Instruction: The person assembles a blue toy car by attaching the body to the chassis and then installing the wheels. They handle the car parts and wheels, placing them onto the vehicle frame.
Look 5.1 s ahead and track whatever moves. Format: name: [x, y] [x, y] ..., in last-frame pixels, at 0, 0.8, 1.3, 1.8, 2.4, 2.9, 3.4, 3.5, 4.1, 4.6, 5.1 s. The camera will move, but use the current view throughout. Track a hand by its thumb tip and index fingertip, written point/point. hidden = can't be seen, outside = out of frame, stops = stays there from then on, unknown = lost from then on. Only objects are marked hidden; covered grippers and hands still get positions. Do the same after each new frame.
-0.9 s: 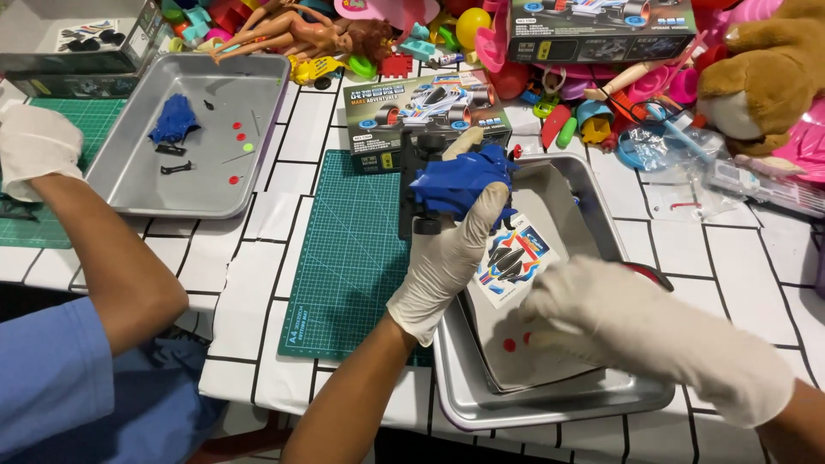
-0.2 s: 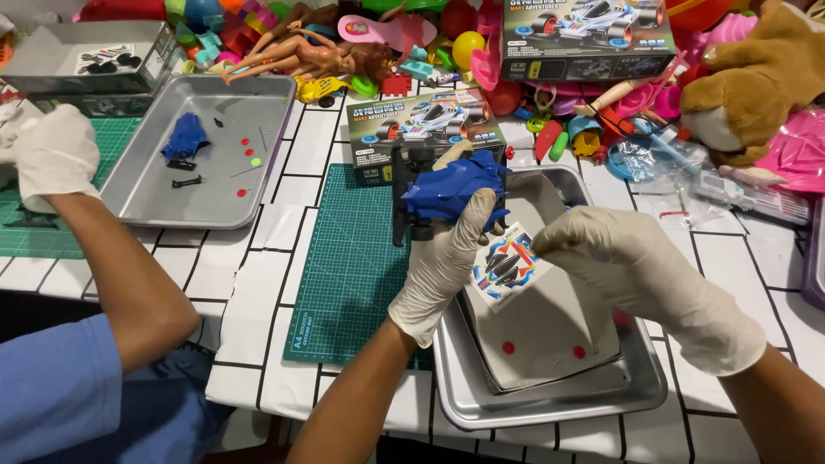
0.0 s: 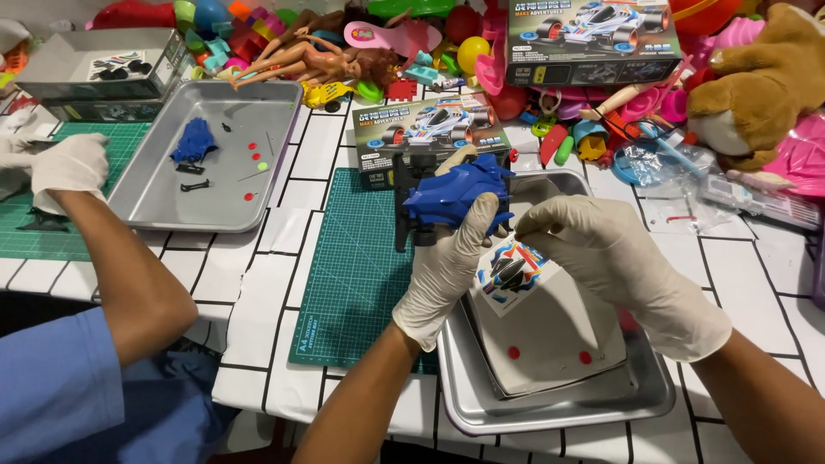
left hand: [490, 195]/[472, 153] [488, 207]/[485, 190] [483, 227]/[473, 199] [471, 193]/[479, 208] [488, 194]/[492, 193] [492, 197]/[492, 184] stops
right hand: [525, 240]/[523, 230] [518, 239]/[515, 224] [510, 241]/[516, 223] [548, 268]/[553, 258] [558, 368]/[569, 364] [557, 353]/[564, 358] [549, 338]/[565, 350] [566, 325]/[565, 335] [543, 236]/[537, 231] [527, 227]/[524, 224] [523, 231]/[519, 227]

